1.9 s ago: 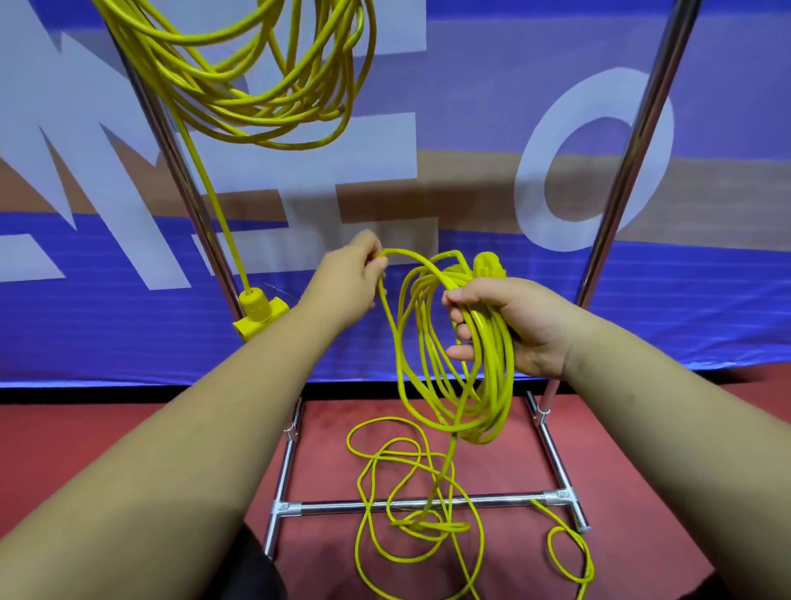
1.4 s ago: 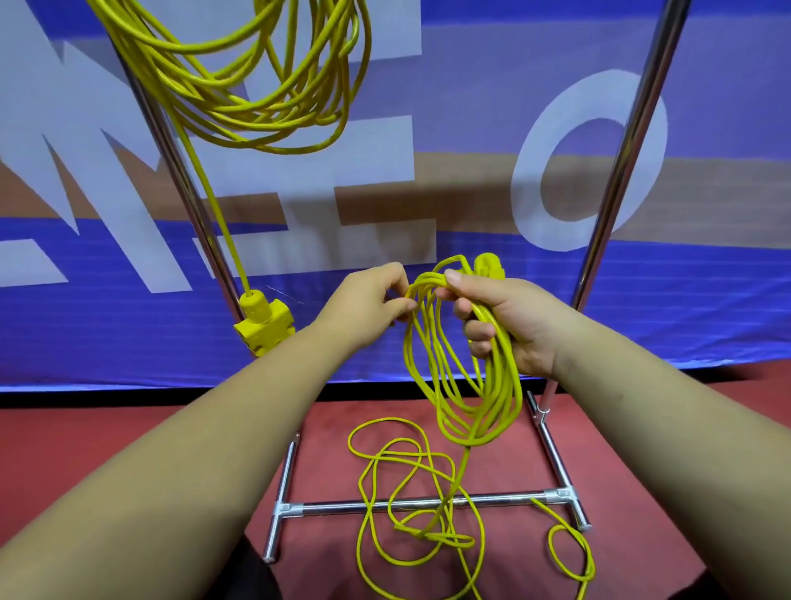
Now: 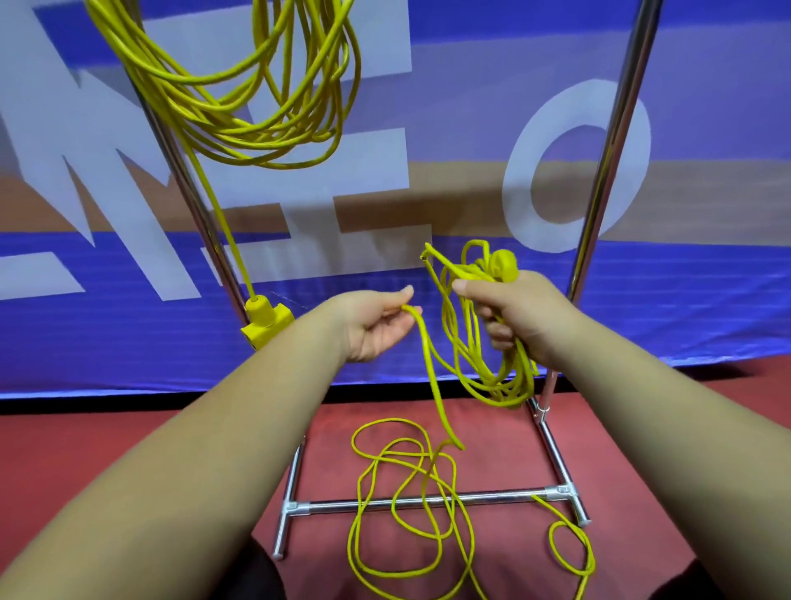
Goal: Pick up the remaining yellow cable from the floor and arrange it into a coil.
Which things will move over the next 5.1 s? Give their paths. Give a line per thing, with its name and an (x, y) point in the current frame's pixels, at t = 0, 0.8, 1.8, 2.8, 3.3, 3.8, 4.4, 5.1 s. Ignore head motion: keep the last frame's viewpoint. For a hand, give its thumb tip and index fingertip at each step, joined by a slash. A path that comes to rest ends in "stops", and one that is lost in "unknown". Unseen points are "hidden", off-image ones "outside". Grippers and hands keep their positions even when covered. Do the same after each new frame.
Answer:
yellow cable with plug: (488, 334) (451, 358) (494, 335) (510, 348) (515, 361) (505, 359) (461, 378) (461, 362)
left hand: (414, 296)/(414, 307) (381, 291)/(386, 308) (421, 407)/(406, 423) (386, 343)/(362, 356) (366, 331)/(395, 354) (394, 296)/(416, 289) (389, 293)/(407, 278) (410, 335)/(402, 334)
right hand: (456, 284)/(479, 301) (424, 309)/(416, 322) (479, 254)/(475, 266) (480, 281)/(491, 293) (473, 318)/(495, 318) (469, 320)/(485, 329) (426, 313)/(432, 333) (429, 285)/(430, 304)

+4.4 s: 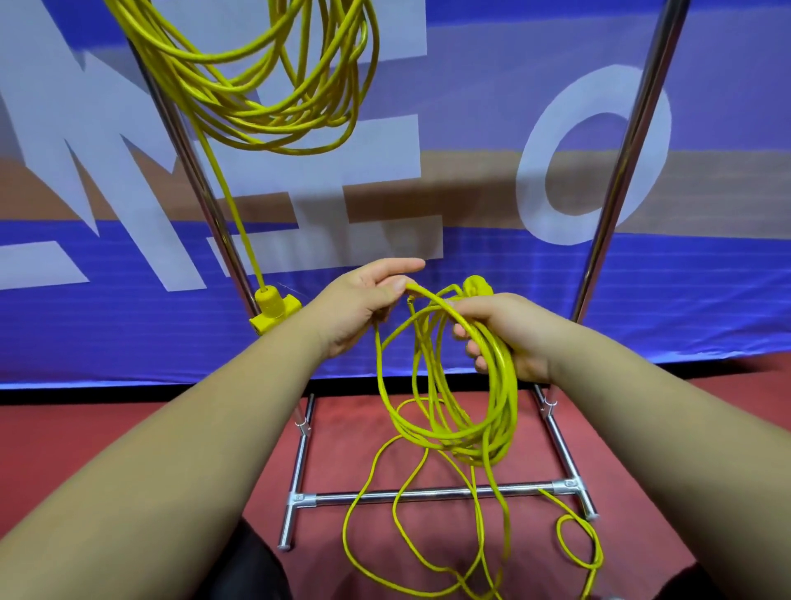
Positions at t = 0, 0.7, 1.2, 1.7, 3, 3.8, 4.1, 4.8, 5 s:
yellow cable with plug: (476, 371) (476, 355) (479, 344) (484, 336) (522, 334) (471, 355) (479, 344) (515, 319) (531, 323)
left hand: (402, 284)/(420, 268) (422, 328)/(413, 326) (448, 344)/(421, 338) (439, 313)/(434, 340) (425, 315)/(422, 329) (425, 273)/(427, 285) (409, 344)/(409, 363) (418, 402)/(412, 390) (408, 331)/(388, 324)
right hand: (441, 305)/(447, 326) (447, 276)/(446, 295) (453, 278)/(451, 290) (462, 265)/(479, 276) (484, 290)/(511, 297) (453, 307)/(444, 314) (460, 284)/(465, 293) (526, 240)/(527, 247) (534, 238)/(532, 249)

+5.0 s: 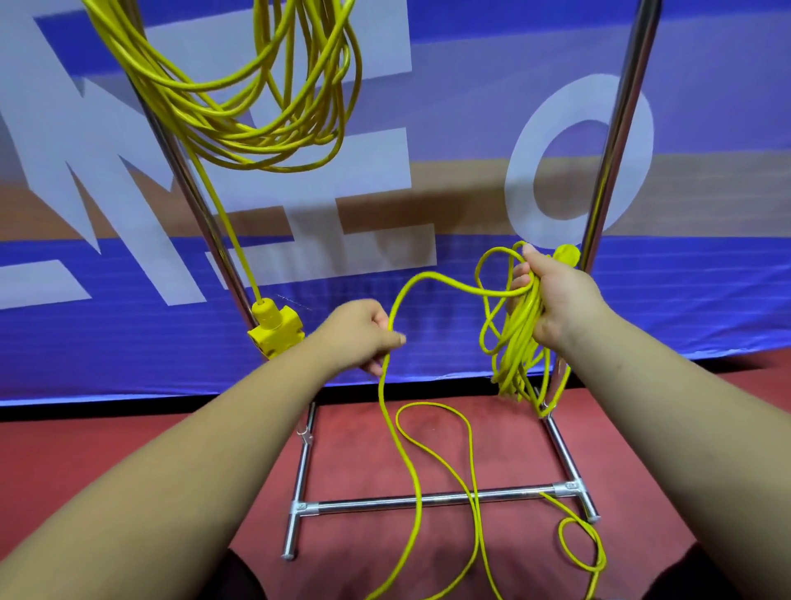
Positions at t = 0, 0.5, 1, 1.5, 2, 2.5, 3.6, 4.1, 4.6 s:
yellow cable with plug: (520, 328) (491, 322) (491, 313) (497, 337) (503, 351) (506, 350) (462, 370) (466, 369) (469, 366)
left hand: (401, 339)/(382, 333) (399, 430)/(409, 422) (362, 464)/(372, 465) (391, 329)/(373, 327) (394, 288)/(390, 286) (401, 304)/(404, 311) (398, 316)/(408, 311) (406, 330)/(406, 314) (406, 318)/(402, 314)
right hand: (520, 245)/(519, 256) (502, 251)/(505, 258) (510, 242)/(510, 248) (499, 264)/(497, 271) (485, 277)/(499, 288) (478, 299)/(494, 303) (436, 325)/(443, 342) (438, 325)/(441, 344) (444, 318)/(439, 339)

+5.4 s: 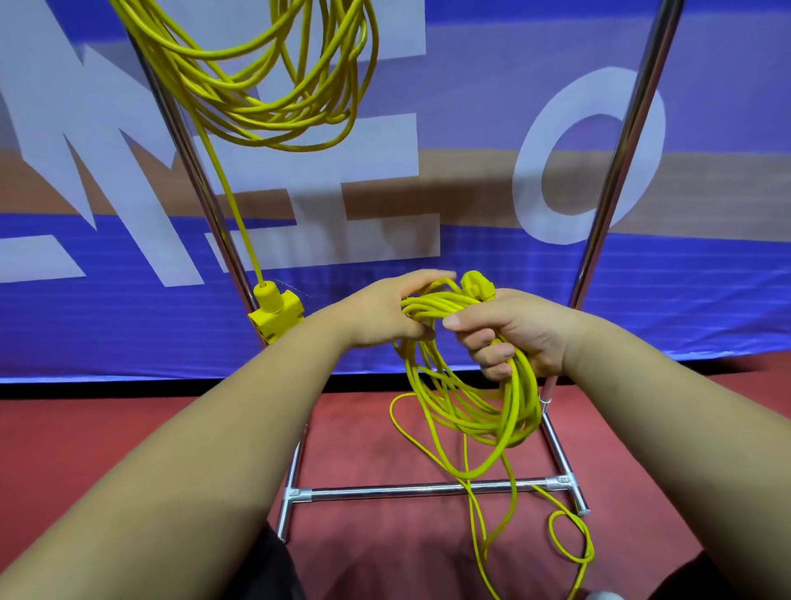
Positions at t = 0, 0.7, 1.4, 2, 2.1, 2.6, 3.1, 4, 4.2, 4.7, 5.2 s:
yellow cable with plug: (480, 365) (486, 331) (513, 305) (526, 308) (518, 313) (492, 326) (461, 358) (489, 337) (495, 337) (494, 329) (481, 342)
left hand: (426, 334)/(452, 281) (430, 326)/(416, 345) (462, 529)/(471, 527) (409, 322)/(411, 329) (413, 315)/(422, 314) (432, 282)/(431, 289) (418, 272)/(421, 283) (452, 403)/(475, 350) (470, 384)/(471, 360) (473, 395)/(469, 368) (440, 318)/(432, 247)
right hand: (442, 328)/(464, 328) (474, 306)/(488, 298) (515, 266)/(524, 263) (521, 285)/(537, 286) (511, 287)/(530, 288) (481, 304)/(504, 311) (445, 323)/(439, 323) (478, 257)/(474, 277) (484, 256)/(478, 275) (478, 261)/(474, 274) (460, 289)/(462, 302)

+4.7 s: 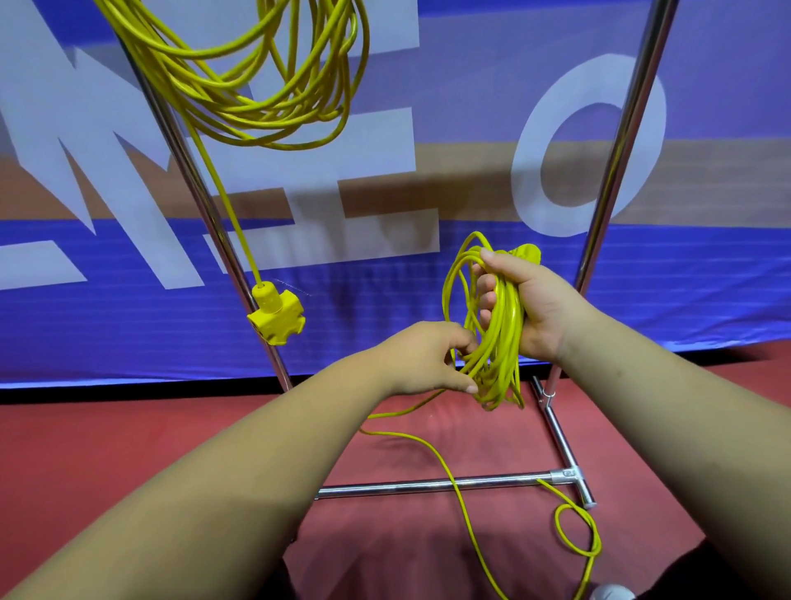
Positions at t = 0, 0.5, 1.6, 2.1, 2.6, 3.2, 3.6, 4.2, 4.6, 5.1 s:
yellow cable with plug: (494, 324) (481, 337) (503, 310) (539, 321) (518, 319) (464, 346) (475, 344) (491, 330) (519, 346) (520, 325)
left hand: (475, 390)/(470, 364) (440, 314)/(430, 243) (361, 442)/(370, 439) (397, 288)/(398, 256) (434, 273)/(448, 266) (425, 291)/(436, 256) (436, 331)/(427, 258) (462, 309)/(425, 320) (448, 477)/(472, 440) (455, 550)/(471, 528)
right hand: (476, 255)/(473, 269) (458, 285)/(461, 298) (508, 239)/(506, 253) (509, 268)/(516, 276) (496, 284)/(490, 295) (450, 269)/(451, 294) (462, 291)/(459, 297) (460, 281)/(474, 286) (508, 273)/(525, 276) (534, 245)/(555, 254)

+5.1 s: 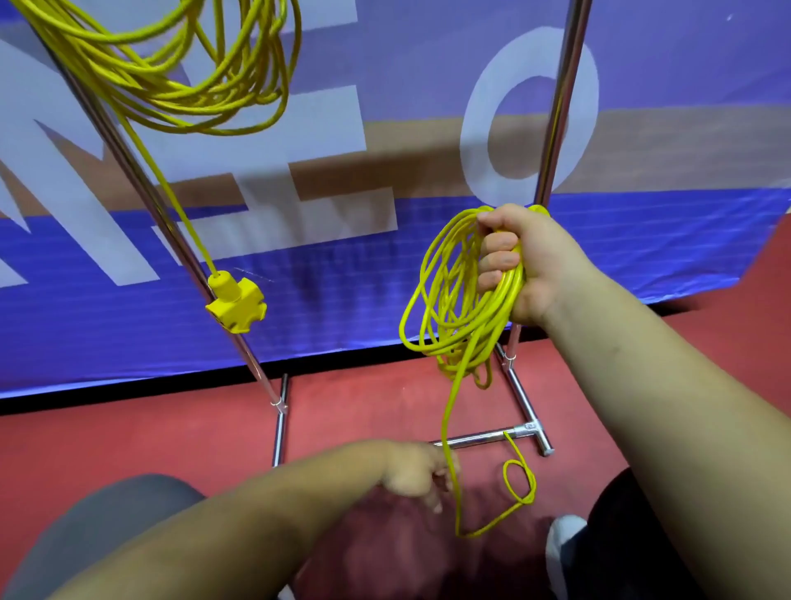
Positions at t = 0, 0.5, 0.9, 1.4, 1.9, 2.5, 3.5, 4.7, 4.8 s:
yellow cable with plug: (467, 294) (490, 282) (461, 294) (415, 328) (408, 333) (435, 321) (457, 313) (466, 321) (458, 321)
left hand: (427, 503)/(440, 483) (395, 378)/(390, 389) (387, 296)/(392, 299) (358, 274)/(366, 273) (349, 306)/(351, 314) (408, 330)/(404, 324) (395, 376)/(382, 387) (329, 306)/(341, 300) (324, 315)/(334, 312)
right hand: (477, 219)/(494, 226) (490, 212)/(507, 217) (426, 262)/(444, 271) (397, 301)/(387, 305) (395, 288)/(384, 292) (416, 256)/(412, 261) (457, 240)/(459, 245) (453, 259)/(457, 265) (446, 260)/(450, 265)

